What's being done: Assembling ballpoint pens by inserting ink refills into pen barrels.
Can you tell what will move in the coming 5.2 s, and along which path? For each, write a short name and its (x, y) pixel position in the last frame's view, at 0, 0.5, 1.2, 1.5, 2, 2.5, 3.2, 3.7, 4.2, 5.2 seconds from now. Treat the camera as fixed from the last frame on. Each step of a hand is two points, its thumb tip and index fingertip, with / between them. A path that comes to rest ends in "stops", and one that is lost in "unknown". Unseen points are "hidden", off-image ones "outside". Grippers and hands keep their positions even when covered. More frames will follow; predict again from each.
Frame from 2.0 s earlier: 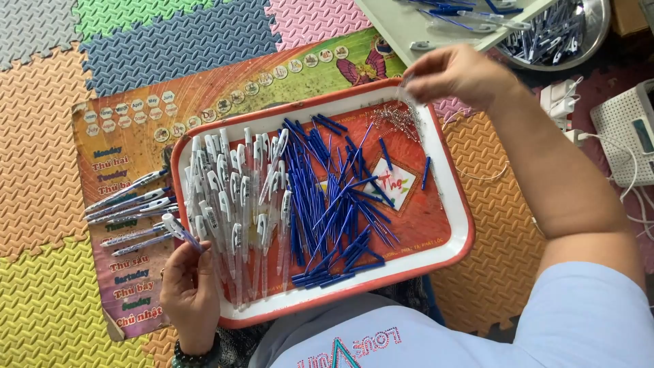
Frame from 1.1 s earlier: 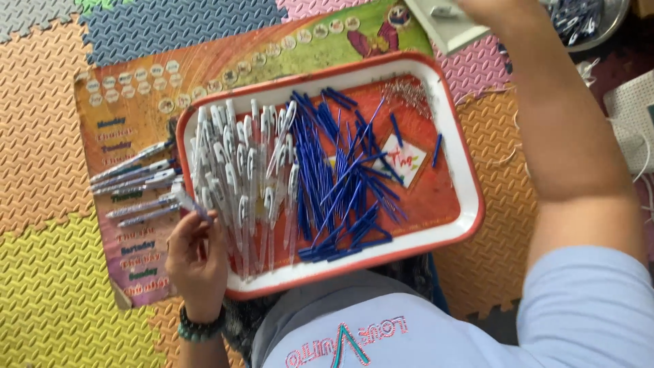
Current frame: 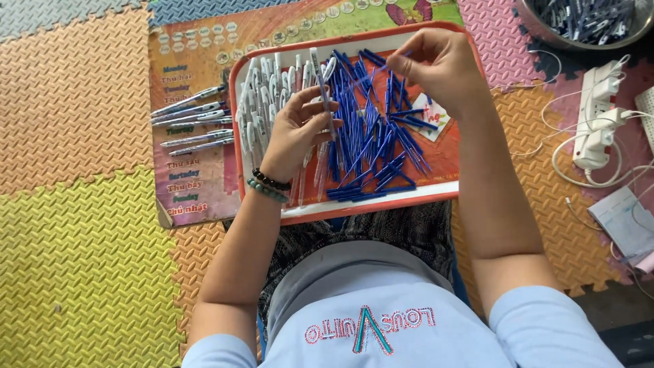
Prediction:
clear pen barrel with white clip: (324, 92) (329, 105) (326, 121) (338, 119) (347, 131) (352, 129) (351, 125) (351, 120) (355, 116) (350, 108)
thin blue ink refill: (376, 72) (375, 91) hidden hidden hidden hidden hidden hidden hidden hidden
short blue pen plunger: (402, 94) (408, 92) (416, 88) (387, 73) (365, 77) (364, 83) (365, 82) (372, 75) (377, 70) (374, 75)
left hand: (327, 114)/(326, 90) (334, 122)/(329, 96) (324, 114)/(319, 89) (339, 127)/(341, 107) (348, 141)/(345, 109) (350, 141)/(352, 113) (349, 136)/(354, 113) (340, 125)/(353, 109) (349, 141)/(352, 112) (338, 127)/(347, 110)
right hand: (385, 59)/(396, 64) (374, 89)/(369, 78) (415, 88)/(422, 95) (387, 74)/(386, 53) (369, 78)/(366, 60) (365, 80)/(363, 69) (368, 78)/(362, 72) (374, 69)/(370, 64) (382, 66)/(373, 55) (376, 73)/(369, 61)

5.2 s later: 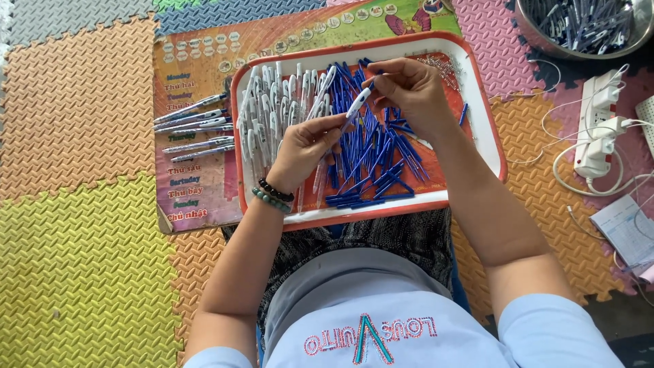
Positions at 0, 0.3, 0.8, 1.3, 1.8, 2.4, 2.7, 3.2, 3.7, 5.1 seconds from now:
clear pen barrel with white clip: (348, 117) (349, 115) (351, 116) (351, 119) (353, 126) (243, 69) (181, 88) (182, 96) stops
clear pen barrel with white clip: hidden hidden hidden hidden hidden hidden hidden hidden (310, 134) (350, 123)
left hand: (338, 135)/(346, 118) (338, 134)/(345, 115) (339, 135)/(344, 118) (344, 137)/(349, 112) (344, 143)/(351, 113) (246, 103)/(240, 74) (173, 93)/(181, 89) (243, 87)/(255, 79) (328, 143)/(314, 151) (349, 132)/(353, 112)
right hand: (375, 82)/(369, 70) (376, 81)/(364, 81) (367, 81)/(369, 97) (369, 80)/(372, 95) (370, 81)/(369, 90) (374, 79)/(375, 87) (375, 78)/(376, 86) (373, 95)/(371, 93) (414, 60)/(414, 55) (415, 85)/(418, 80)

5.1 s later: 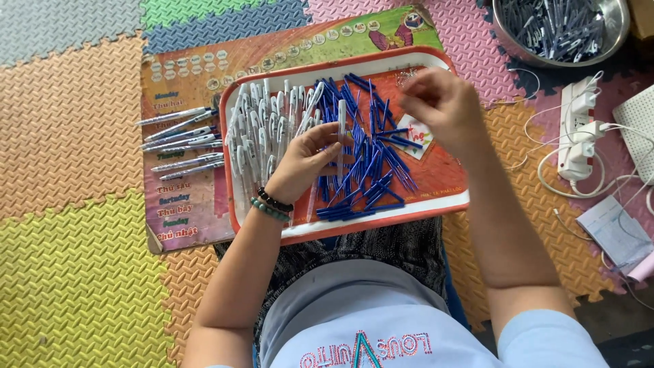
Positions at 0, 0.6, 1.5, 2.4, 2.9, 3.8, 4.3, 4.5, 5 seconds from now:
clear pen barrel with white clip: (340, 138) (342, 142) (338, 136) (317, 120) (326, 127) (333, 138) (331, 137) (329, 132) (334, 135)
thin blue ink refill: hidden hidden hidden (351, 172) (385, 62) (354, 79) (338, 98) hidden hidden
small metal spring: (402, 94) (352, 99) hidden hidden hidden hidden hidden hidden hidden
left hand: (340, 147)/(343, 126) (340, 151)/(349, 129) (334, 145)/(341, 118) (319, 132)/(321, 111) (328, 138)/(330, 118) (333, 148)/(335, 128) (331, 148)/(333, 127) (329, 145)/(331, 123) (334, 149)/(330, 120)
right hand: (401, 101)/(404, 95) (354, 87)/(356, 80) (451, 111)/(453, 96) (358, 176)/(355, 168) (394, 49)/(399, 56) (353, 66)/(348, 60) (336, 87)/(341, 88) (341, 99)/(334, 97) (442, 128)/(449, 118)

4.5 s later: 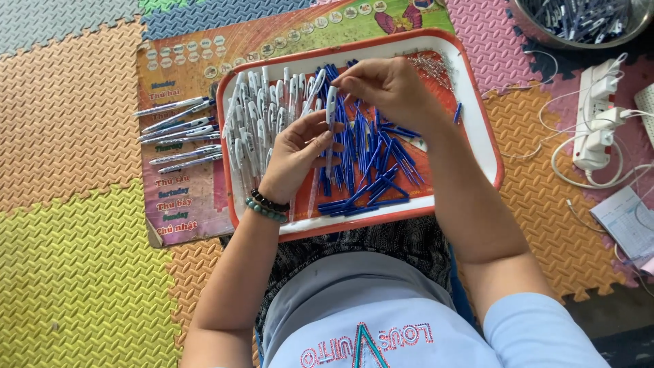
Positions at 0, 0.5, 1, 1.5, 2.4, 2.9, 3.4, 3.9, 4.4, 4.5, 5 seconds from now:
clear pen barrel with white clip: (330, 123) (335, 126) (339, 130) (340, 133) (341, 130) (337, 125) stops
short blue pen plunger: (457, 114) (453, 117) (438, 106) (356, 60) (354, 76) (353, 78) (354, 79) (354, 81) (353, 84) (353, 86) hidden
left hand: (330, 137)/(332, 112) (336, 140)/(332, 109) (339, 145)/(337, 113) (342, 146)/(342, 117) (342, 145)/(344, 118) (332, 139)/(341, 118) (331, 138)/(338, 114) stops
right hand: (343, 87)/(335, 85) (452, 116)/(459, 105) (436, 115)/(436, 109) (350, 55)/(359, 42) (350, 71)/(362, 58) (354, 75)/(356, 63) (354, 76)/(358, 65) (358, 77)/(353, 66) (357, 83)/(351, 72) (351, 88)/(350, 74) (353, 91)/(351, 90)

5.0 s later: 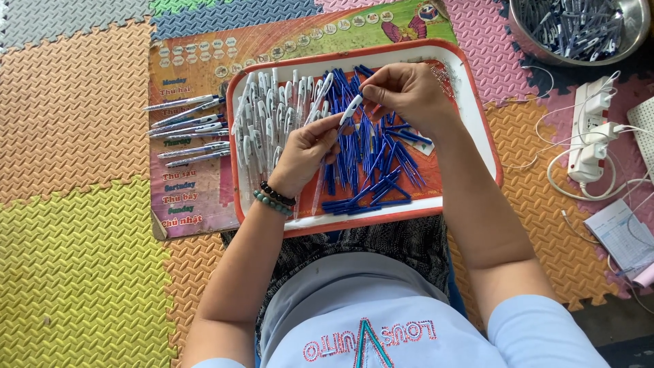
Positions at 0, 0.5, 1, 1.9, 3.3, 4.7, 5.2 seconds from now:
clear pen barrel with white clip: (342, 122) (343, 123) (344, 124) (181, 104) hidden hidden hidden
clear pen barrel with white clip: (319, 100) (319, 100) (319, 100) (319, 100) (327, 90) (356, 127) (350, 124)
small metal spring: hidden hidden hidden hidden (441, 123) (367, 92) hidden
left hand: (336, 135)/(345, 116) (336, 137)/(346, 117) (337, 138)/(347, 119) (172, 111)/(182, 97) (326, 131)/(323, 122) (354, 155)/(359, 130) (348, 149)/(353, 127)
right hand: (363, 93)/(361, 92) (362, 94)/(363, 98) (362, 96)/(365, 101) (367, 83)/(364, 78) (440, 125)/(442, 121) (371, 93)/(368, 90) (392, 98)/(397, 94)

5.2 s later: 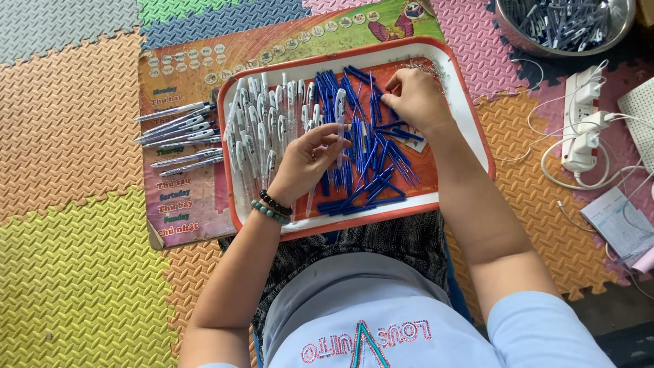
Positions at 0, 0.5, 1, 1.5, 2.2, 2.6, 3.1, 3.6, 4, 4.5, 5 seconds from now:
clear pen barrel with white clip: (340, 125) (346, 127) (330, 116) (336, 122) (346, 128) (343, 126) (334, 121) (335, 122) (339, 123) (348, 129) (349, 132)
thin blue ink refill: hidden hidden (359, 108) (370, 71) (371, 64) (354, 92) hidden hidden hidden hidden hidden
short blue pen plunger: hidden hidden hidden hidden hidden hidden (377, 108) (368, 84) (362, 89) (372, 85) (369, 88)
left hand: (340, 149)/(343, 128) (342, 154)/(347, 133) (330, 141)/(330, 120) (337, 150)/(339, 129) (341, 154)/(344, 134) (340, 154)/(343, 133) (335, 145)/(335, 124) (335, 149)/(336, 127) (336, 149)/(337, 129) (341, 156)/(345, 137) (342, 156)/(346, 138)
right hand: (382, 97)/(387, 93) (376, 64)/(382, 57) (363, 106)/(366, 103) (373, 70)/(376, 51) (366, 73)/(378, 50) (358, 89)/(351, 80) (371, 105)/(375, 103) (371, 79)/(366, 79) (364, 89)/(366, 84) (373, 80)/(376, 68) (368, 83)/(369, 77)

